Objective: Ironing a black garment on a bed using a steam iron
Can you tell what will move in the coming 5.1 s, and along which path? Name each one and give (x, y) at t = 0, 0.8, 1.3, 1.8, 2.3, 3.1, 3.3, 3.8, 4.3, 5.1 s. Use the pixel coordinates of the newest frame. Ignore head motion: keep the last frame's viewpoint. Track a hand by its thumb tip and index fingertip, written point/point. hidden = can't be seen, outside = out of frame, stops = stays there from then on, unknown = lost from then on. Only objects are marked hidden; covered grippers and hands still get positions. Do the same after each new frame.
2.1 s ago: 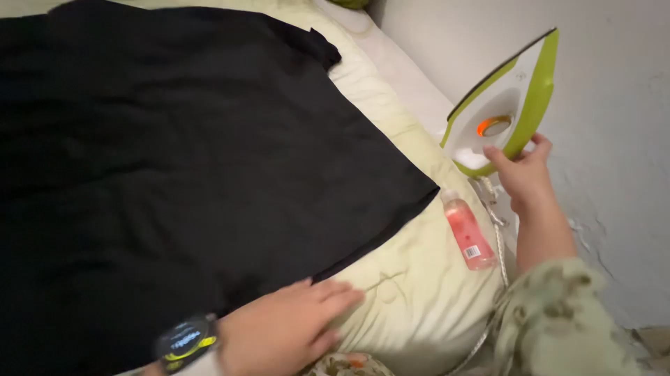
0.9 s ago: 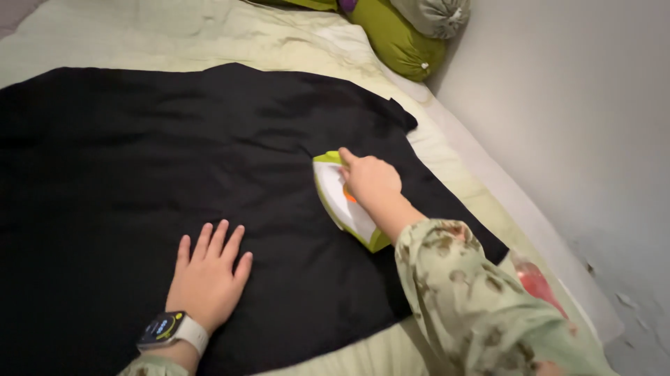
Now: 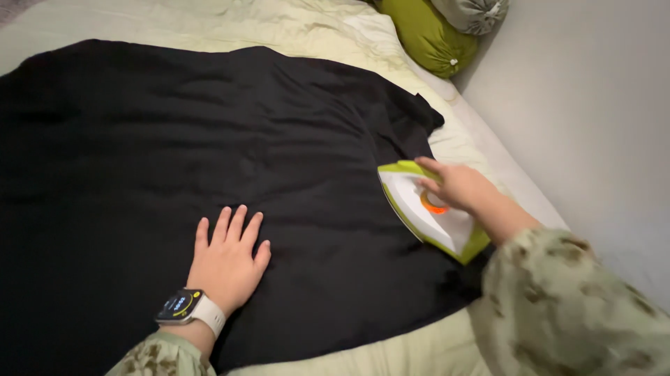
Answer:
green and white iron: (434, 209) (427, 189) (497, 223) (366, 243) (483, 252) (467, 270) (457, 228) (452, 244) (441, 257) (482, 287)
left hand: (266, 244)/(259, 216) (295, 252)/(293, 222) (292, 251)/(289, 220) (274, 239)/(268, 215) (278, 243)/(270, 215) (279, 239)/(271, 215) (271, 235)/(263, 210) (214, 216)/(201, 196) (207, 216)/(194, 199) (206, 218)/(194, 196)
right hand: (420, 179)/(419, 161) (426, 161)/(427, 149) (486, 186)/(494, 167) (366, 215)/(365, 188) (498, 231)/(488, 201) (454, 248)/(469, 228) (447, 203)/(474, 198) (436, 223)/(446, 209) (431, 245)/(446, 220) (463, 263)/(473, 258)

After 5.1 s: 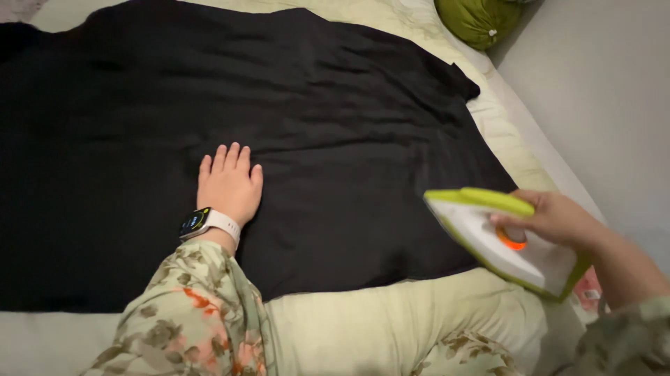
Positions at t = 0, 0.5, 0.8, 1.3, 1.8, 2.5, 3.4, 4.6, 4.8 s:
green and white iron: (507, 241) (505, 237) (524, 219) (514, 268) (463, 212) (405, 125) (418, 248) (377, 169) (423, 156)
left hand: (257, 167)/(245, 148) (256, 170)/(246, 151) (260, 167)/(248, 150) (286, 168)/(270, 146) (402, 284)/(411, 250) (401, 305)/(417, 273) (275, 179)/(272, 160) (268, 181)/(254, 160) (268, 180)/(252, 160)
right hand: (492, 218)/(501, 216) (495, 207)/(526, 206) (522, 194)/(552, 199) (501, 252)/(511, 239) (446, 200)/(467, 189) (391, 105)/(414, 108) (423, 243)/(429, 218) (372, 135)/(396, 134) (427, 126)/(447, 129)

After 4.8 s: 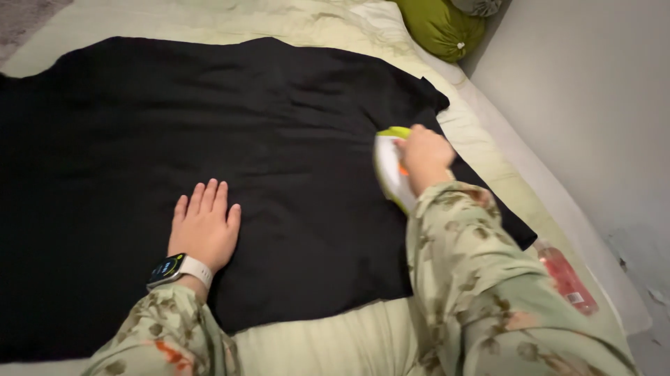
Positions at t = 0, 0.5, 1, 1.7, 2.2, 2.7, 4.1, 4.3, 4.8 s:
green and white iron: (398, 169) (455, 215) (328, 190) (249, 297) (415, 271) (273, 298) (293, 250) (282, 193) (298, 137)
left hand: (237, 206)/(223, 186) (234, 197)/(220, 180) (140, 200)/(133, 185) (119, 193)/(118, 178) (118, 196)/(120, 181) (110, 190)/(116, 183) (111, 198)/(107, 179) (124, 201)/(117, 180) (135, 203)/(129, 185)
right hand: (397, 139)/(418, 141) (433, 183)/(458, 183) (306, 164)/(323, 154) (224, 300)/(240, 265) (404, 267)/(402, 240) (264, 306)/(263, 267) (289, 234)/(296, 199) (263, 181)/(284, 159) (272, 116)/(294, 108)

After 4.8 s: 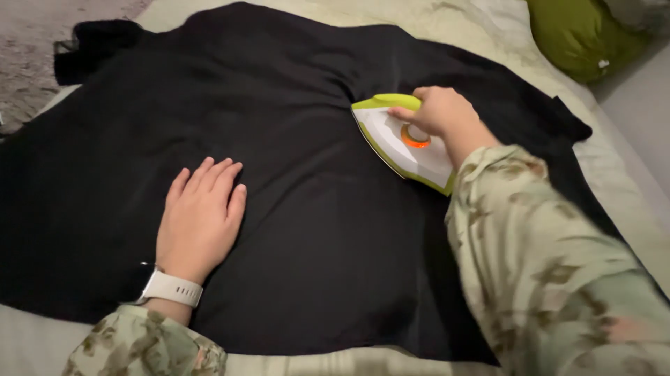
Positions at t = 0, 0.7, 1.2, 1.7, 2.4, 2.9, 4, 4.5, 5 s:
green and white iron: (408, 141) (413, 332) (488, 201) (451, 207) (330, 151) (335, 182) (365, 162) (298, 178) (297, 328)
left hand: (243, 185)/(238, 164) (262, 173)/(252, 138) (396, 314)/(408, 276) (340, 257)/(353, 228) (39, 161)/(17, 140) (37, 158)/(6, 141) (39, 161)/(5, 146) (28, 160)/outside (32, 156)/outside
right hand: (389, 114)/(410, 108) (409, 339)/(433, 299) (471, 161)/(504, 162) (425, 178)/(449, 184) (301, 117)/(336, 103) (300, 151)/(335, 150) (334, 132)/(371, 116) (265, 147)/(309, 150) (271, 335)/(300, 283)

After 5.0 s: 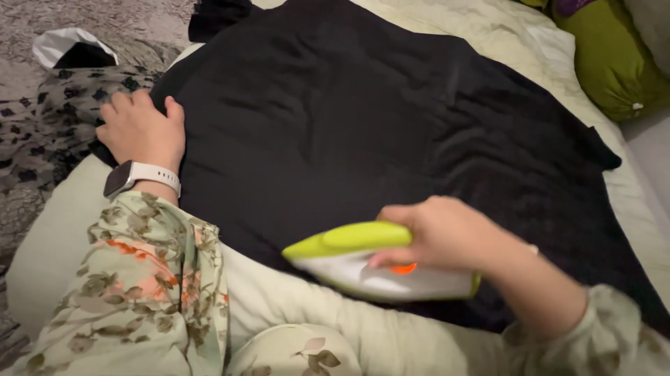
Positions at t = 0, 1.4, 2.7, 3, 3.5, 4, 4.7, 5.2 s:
green and white iron: (385, 264) (394, 277) (489, 258) (459, 189) (439, 133) (412, 180) (395, 155) (361, 198)
left hand: (169, 101)/(143, 102) (161, 99)/(141, 102) (352, 199)/(360, 162) (359, 230)/(360, 192) (363, 223)/(364, 187) (242, 139)/(235, 119) (230, 136)/(222, 113) (225, 134)/(216, 110)
right hand: (368, 265)/(386, 233) (407, 283)/(421, 257) (481, 248)/(506, 237) (454, 169)/(470, 157) (423, 112)/(454, 106) (393, 154)/(416, 147) (378, 129)/(401, 130) (346, 181)/(380, 163)

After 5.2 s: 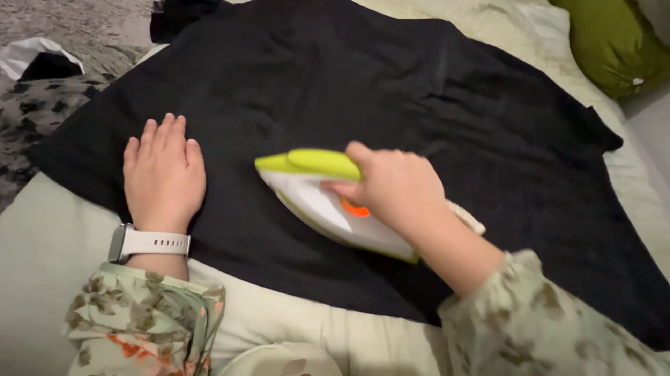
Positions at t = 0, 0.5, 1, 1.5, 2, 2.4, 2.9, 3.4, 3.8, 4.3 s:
green and white iron: (340, 205) (416, 125) (459, 179) (377, 154) (409, 200) (440, 294) (412, 152) (414, 170) (389, 285) (357, 155)
right hand: (323, 188)/(360, 165) (404, 98)/(434, 93) (437, 152)/(463, 147) (362, 122)/(391, 118) (398, 173)/(418, 161) (430, 278)/(453, 262) (401, 128)/(425, 113) (394, 142)/(416, 137) (372, 271)/(404, 255) (342, 132)/(367, 115)

